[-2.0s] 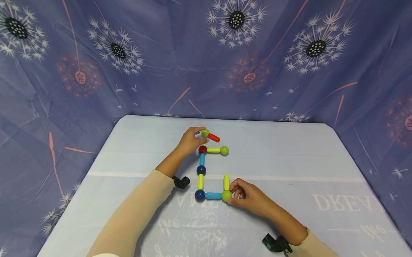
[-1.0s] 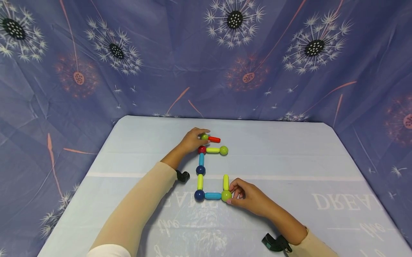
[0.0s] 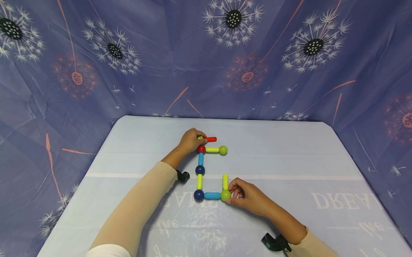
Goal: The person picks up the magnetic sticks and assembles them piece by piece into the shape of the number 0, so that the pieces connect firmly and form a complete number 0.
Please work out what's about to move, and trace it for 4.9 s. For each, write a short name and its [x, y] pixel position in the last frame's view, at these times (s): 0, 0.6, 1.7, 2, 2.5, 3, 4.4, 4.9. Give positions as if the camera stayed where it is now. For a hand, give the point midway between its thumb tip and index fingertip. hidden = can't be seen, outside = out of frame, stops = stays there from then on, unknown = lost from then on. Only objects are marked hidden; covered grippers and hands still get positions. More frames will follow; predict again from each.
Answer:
green magnetic ball: [200, 138] [197, 134] [209, 144] [213, 150] [219, 161] [222, 166] [224, 171] [224, 171]
left hand: [207, 140] [203, 131] [215, 142] [217, 149] [222, 161] [224, 166] [218, 160] [205, 167]

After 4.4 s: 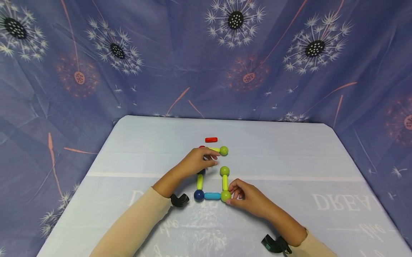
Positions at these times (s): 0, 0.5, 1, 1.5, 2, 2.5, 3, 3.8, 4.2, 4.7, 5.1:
red magnetic stick: [211, 140] [211, 140] [211, 140] [211, 140] [211, 140] [211, 140] [211, 140] [211, 140] [211, 140] [216, 137] [220, 135]
left hand: [219, 161] [206, 167] [205, 171] stops
right hand: [228, 199] [228, 199] [228, 200] [230, 183] [225, 161] [220, 146] [218, 140] [215, 141] [215, 141] [219, 139] [224, 136]

